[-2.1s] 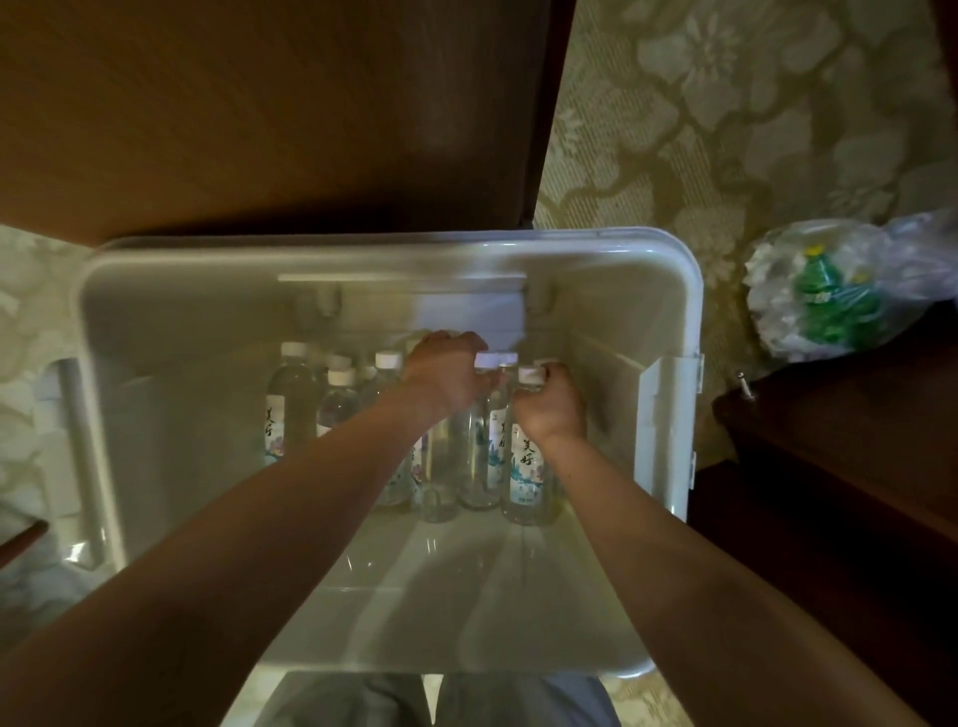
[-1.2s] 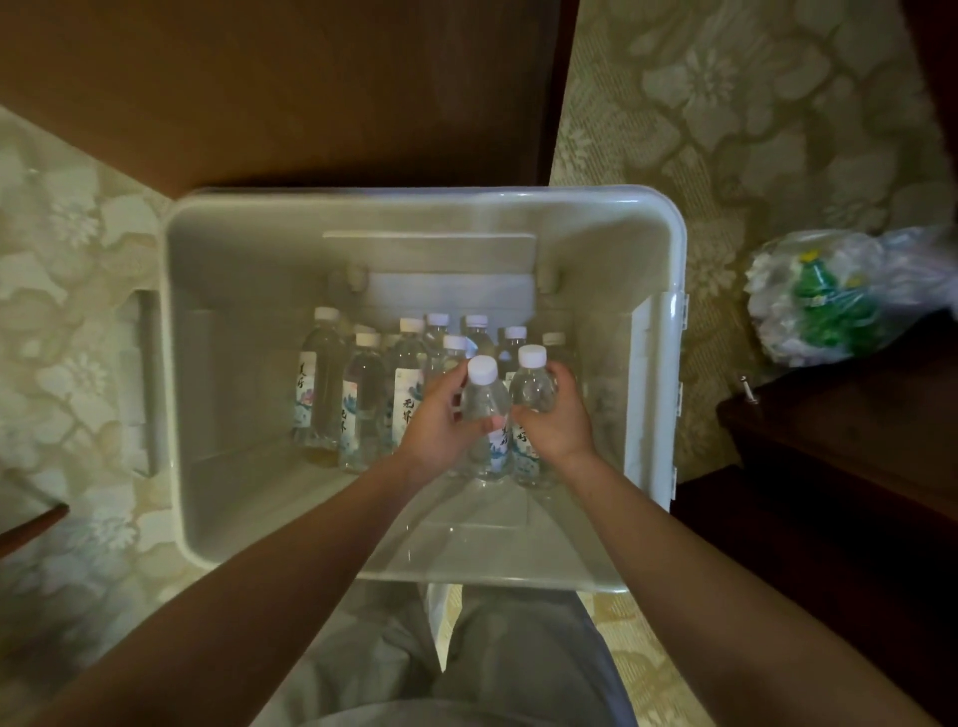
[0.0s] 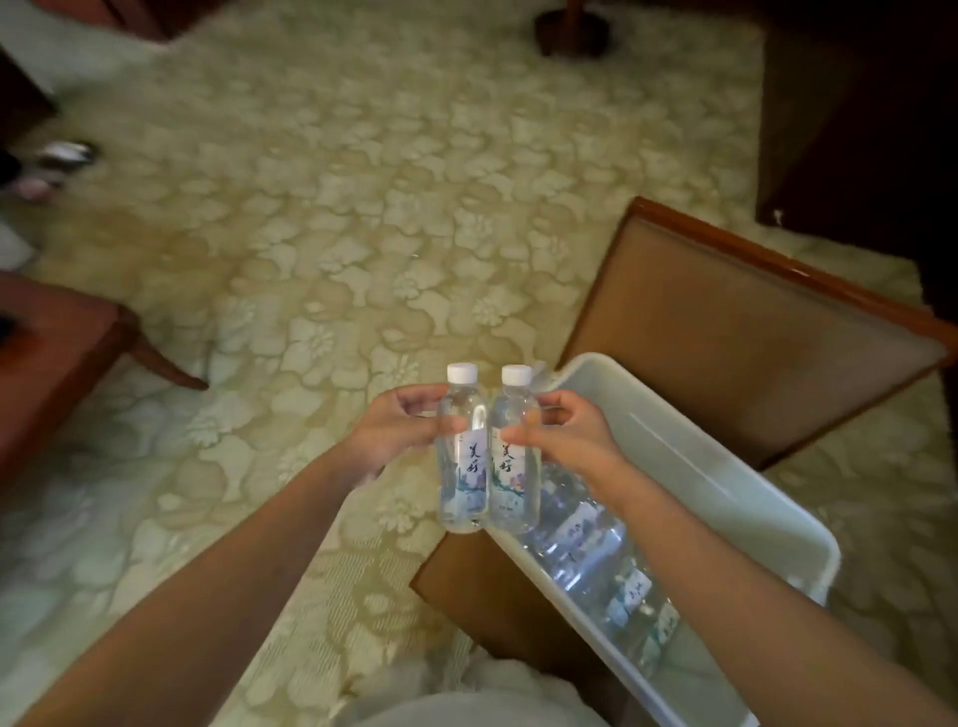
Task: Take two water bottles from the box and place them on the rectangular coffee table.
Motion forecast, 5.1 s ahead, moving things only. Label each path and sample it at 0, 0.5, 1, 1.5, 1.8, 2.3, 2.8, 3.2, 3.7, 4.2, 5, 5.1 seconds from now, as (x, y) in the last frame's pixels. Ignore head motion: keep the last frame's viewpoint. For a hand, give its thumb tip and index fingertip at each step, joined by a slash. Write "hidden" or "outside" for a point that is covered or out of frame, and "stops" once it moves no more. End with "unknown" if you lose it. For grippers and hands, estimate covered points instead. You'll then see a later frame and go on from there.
clear water bottle with white cap: (463, 451) outside outside outside outside outside outside outside outside outside outside outside
clear water bottle with white cap: (515, 451) (70, 547) outside outside outside outside outside outside outside outside outside outside
left hand: (469, 427)/(455, 392) outside outside outside outside outside outside outside outside outside outside outside
right hand: (498, 437)/(526, 404) (80, 527)/(117, 461) outside outside outside outside outside outside outside outside outside outside

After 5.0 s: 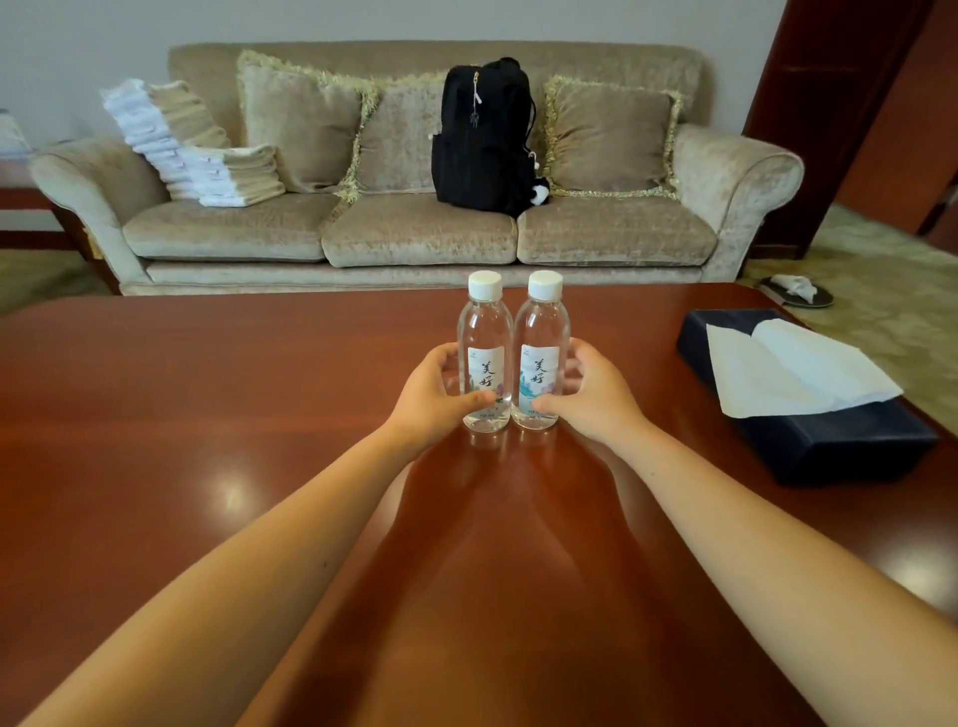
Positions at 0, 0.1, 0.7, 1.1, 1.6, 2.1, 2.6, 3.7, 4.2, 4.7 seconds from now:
left hand: (494, 397)/(468, 349) (493, 397)/(470, 350) (491, 393)/(470, 347) (511, 420)/(463, 355) (510, 483)/(465, 417) (571, 467)/(487, 386) unknown
right hand: (531, 405)/(547, 347) (531, 404)/(547, 346) (530, 405)/(544, 345) (520, 438)/(567, 364) (537, 478)/(558, 413) (612, 479)/(646, 377) unknown

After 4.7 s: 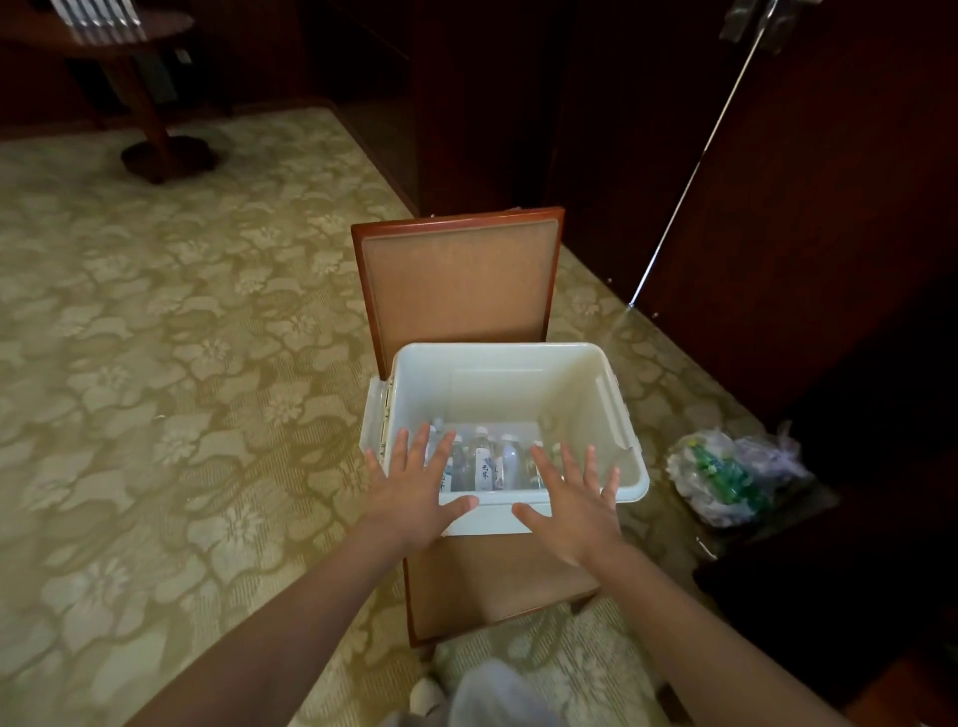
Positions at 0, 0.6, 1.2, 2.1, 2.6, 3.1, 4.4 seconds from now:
clear water bottle with white cap: (482, 462) (482, 462) (482, 462) (483, 462) (490, 460) (483, 426) outside
clear water bottle with white cap: hidden (506, 475) (506, 475) (507, 475) (515, 460) (509, 431) outside
left hand: (477, 492)/(449, 425) (484, 447)/(466, 407) (473, 434)/(470, 414) (493, 446)/(478, 423) (497, 462)/(490, 428) (487, 430)/(478, 389) outside
right hand: (516, 499)/(538, 438) (515, 443)/(526, 403) (503, 452)/(508, 425) (495, 463)/(507, 440) (505, 460)/(510, 424) (507, 432)/(501, 403) outside

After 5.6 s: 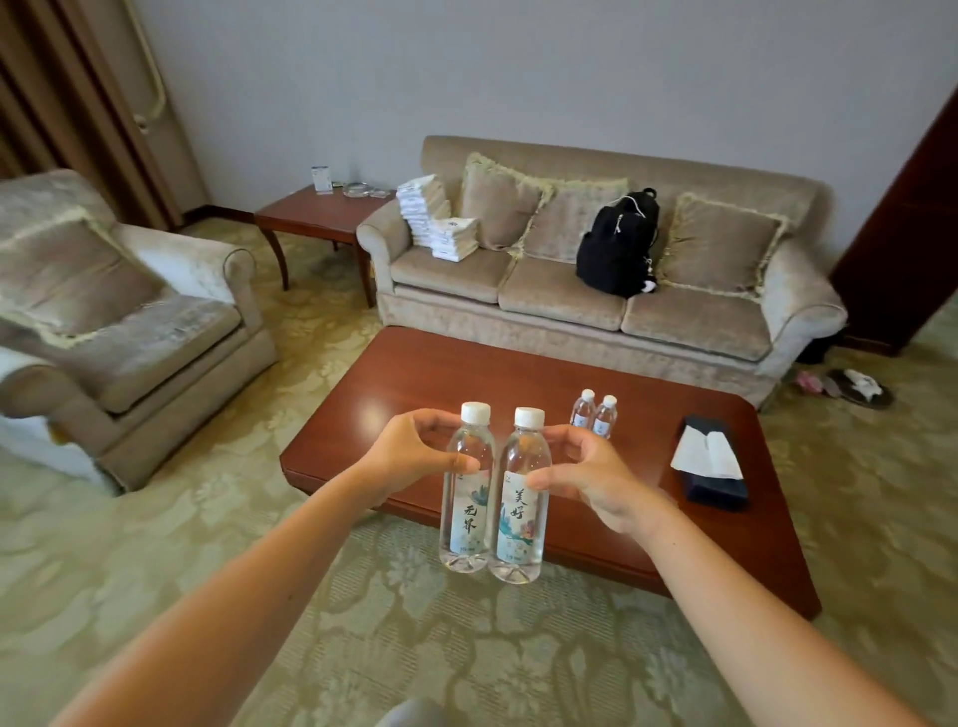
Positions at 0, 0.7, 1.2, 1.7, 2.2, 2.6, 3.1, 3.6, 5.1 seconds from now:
clear water bottle with white cap: (469, 490) (479, 363) (500, 365) (508, 402) (511, 411) (511, 410) (510, 411) (523, 408) (542, 404)
clear water bottle with white cap: (521, 498) (513, 377) (526, 374) (530, 409) (532, 417) (531, 418) (528, 419) (540, 415) (560, 411)
left hand: (475, 471)/(466, 432) (482, 349)/(481, 324) (502, 357)/(500, 336) (508, 403)/(507, 382) (511, 412)/(511, 391) (514, 410)/(514, 391) (517, 403)/(515, 386) (526, 399)/(526, 384) (547, 394)/(548, 381)
right hand: (524, 487)/(530, 441) (512, 362)/(523, 338) (524, 366)/(533, 346) (526, 412)/(535, 392) (529, 421)/(536, 400) (529, 415)/(536, 394) (527, 402)/(529, 394) (538, 400)/(539, 392) (561, 395)/(564, 383)

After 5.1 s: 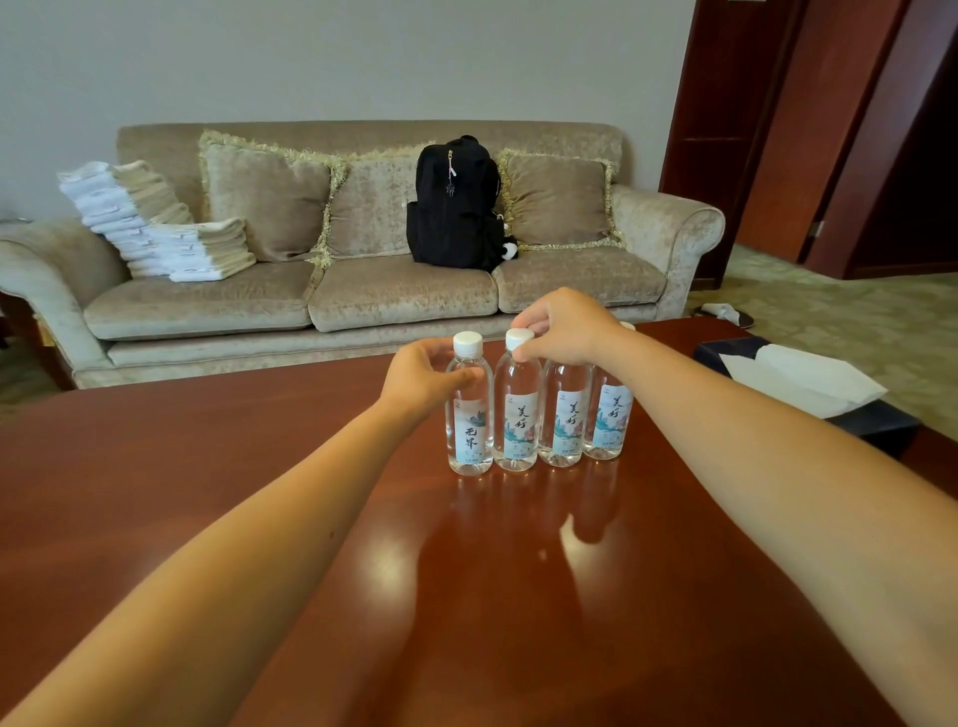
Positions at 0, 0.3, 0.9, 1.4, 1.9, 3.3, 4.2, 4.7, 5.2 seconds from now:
left hand: (481, 370)/(468, 346) (485, 371)/(461, 344) (468, 458)/(433, 394) (473, 584)/(448, 519) (474, 586)/(448, 534) unknown
right hand: (513, 358)/(507, 333) (513, 359)/(506, 333) (500, 433)/(512, 346) (497, 569)/(515, 496) (490, 573)/(508, 511) outside/(873, 313) unknown

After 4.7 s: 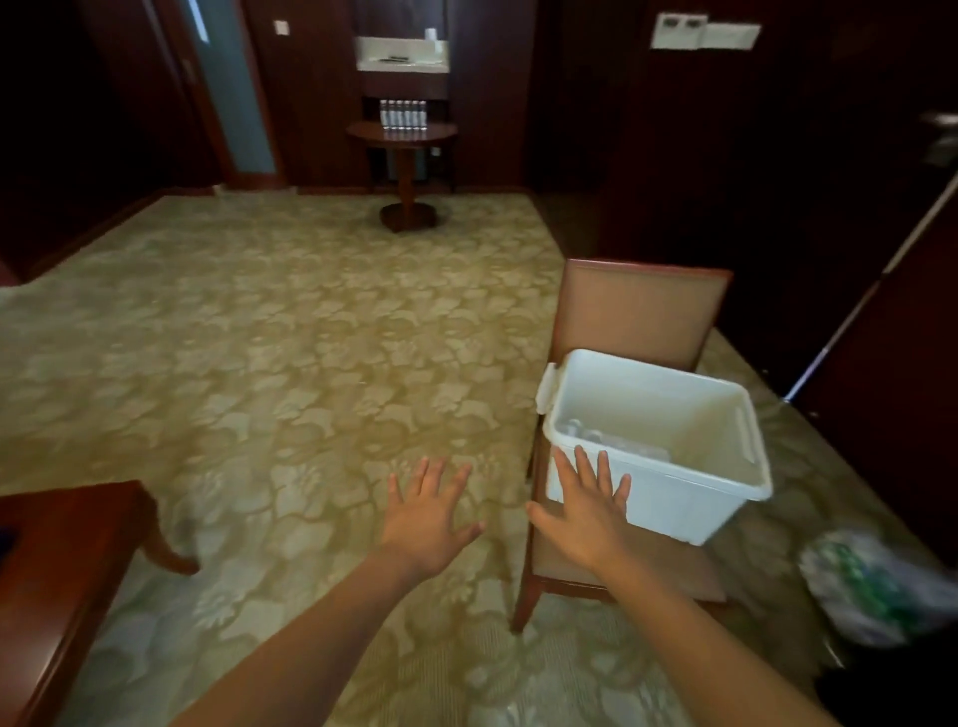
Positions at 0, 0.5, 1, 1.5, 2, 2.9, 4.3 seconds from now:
clear water bottle with white cap: hidden hidden hidden hidden (573, 435) (587, 434) (634, 363)
clear water bottle with white cap: hidden hidden (589, 455) (589, 455) (589, 455) (600, 456) (653, 382)
left hand: (485, 517)/(467, 458) (592, 442)/(588, 398) (604, 402)/(602, 369) (601, 412)/(602, 388) (581, 435)/(581, 417) (593, 434)/(600, 430) (633, 356)/(633, 357)
right hand: (528, 496)/(558, 441) (632, 437)/(665, 408) (637, 403)/(661, 388) (624, 417)/(637, 409) (594, 438)/(596, 432) (604, 438)/(614, 441) (651, 364)/(652, 364)

